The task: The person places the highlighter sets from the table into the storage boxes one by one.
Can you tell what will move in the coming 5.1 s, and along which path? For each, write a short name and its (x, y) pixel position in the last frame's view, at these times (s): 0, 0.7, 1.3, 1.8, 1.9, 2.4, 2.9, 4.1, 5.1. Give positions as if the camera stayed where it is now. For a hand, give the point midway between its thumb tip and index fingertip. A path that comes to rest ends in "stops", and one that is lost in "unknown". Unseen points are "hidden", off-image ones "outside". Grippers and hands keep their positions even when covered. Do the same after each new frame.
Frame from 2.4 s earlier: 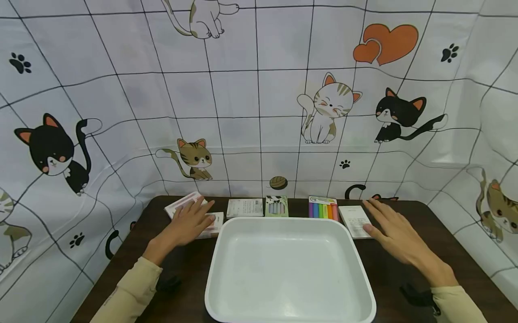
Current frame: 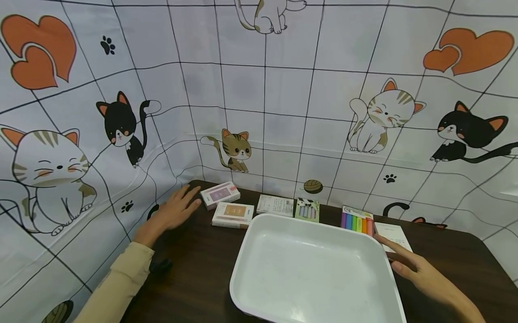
white box with purple panel: (220, 195) (220, 195) (220, 195) (220, 195) (220, 195) (224, 195) (223, 193) (218, 190) (232, 183)
left hand: (197, 193) (203, 193) (203, 195) (204, 194) (203, 194) (204, 195) (202, 193) (195, 187) (207, 178)

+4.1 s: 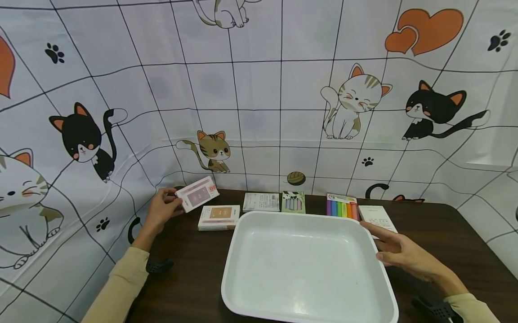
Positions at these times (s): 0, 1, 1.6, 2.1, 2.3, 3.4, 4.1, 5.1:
white box with purple panel: (197, 194) (209, 185) (216, 189) (232, 200) (237, 204) (258, 223) (266, 234) (270, 245)
left hand: (176, 193) (187, 183) (193, 186) (207, 195) (214, 198) (235, 211) (247, 217) (248, 214)

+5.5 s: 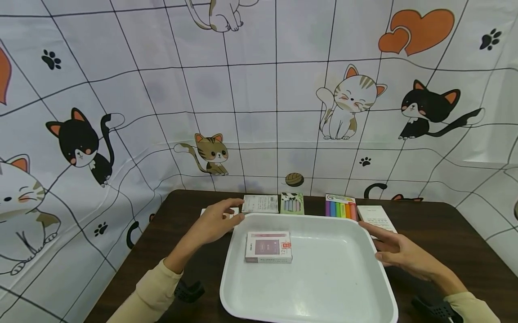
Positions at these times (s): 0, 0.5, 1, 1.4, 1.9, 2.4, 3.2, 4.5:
left hand: (241, 207) (236, 203) (230, 202) (223, 203) (216, 204) (211, 207) (207, 215) (206, 214)

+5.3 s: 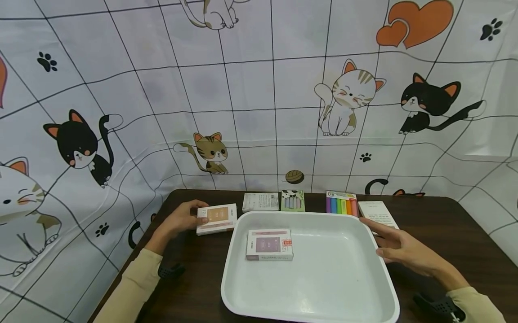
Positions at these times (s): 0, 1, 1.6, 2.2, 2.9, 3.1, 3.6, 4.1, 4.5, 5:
white box with orange panel: (217, 219) (215, 213) (217, 207) (218, 205) (219, 203) (219, 201) (221, 200) (228, 203) (238, 207) (256, 215)
left hand: (206, 213) (203, 203) (205, 198) (205, 196) (205, 195) (204, 193) (206, 193) (213, 194) (223, 199) (241, 206)

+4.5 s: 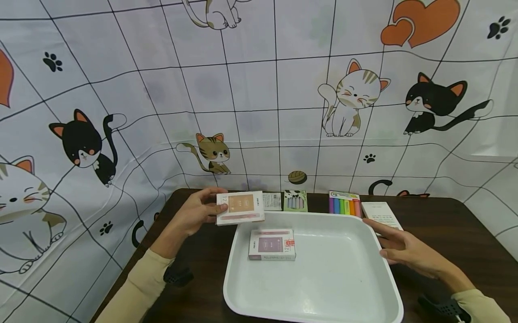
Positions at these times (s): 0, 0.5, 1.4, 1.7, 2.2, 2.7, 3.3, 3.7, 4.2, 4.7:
white box with orange panel: (240, 207) (259, 216) (271, 224) (272, 227) (272, 229) (272, 235) stops
left hand: (225, 198) (243, 206) (256, 213) (257, 215) (258, 213) (247, 196) (239, 194) (238, 195) (237, 198) (239, 199)

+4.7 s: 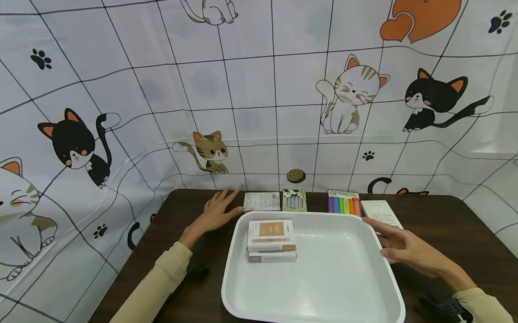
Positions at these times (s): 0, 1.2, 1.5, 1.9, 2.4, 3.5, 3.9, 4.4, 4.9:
left hand: (237, 199) (245, 201) (245, 202) (246, 203) (246, 204) (244, 202) stops

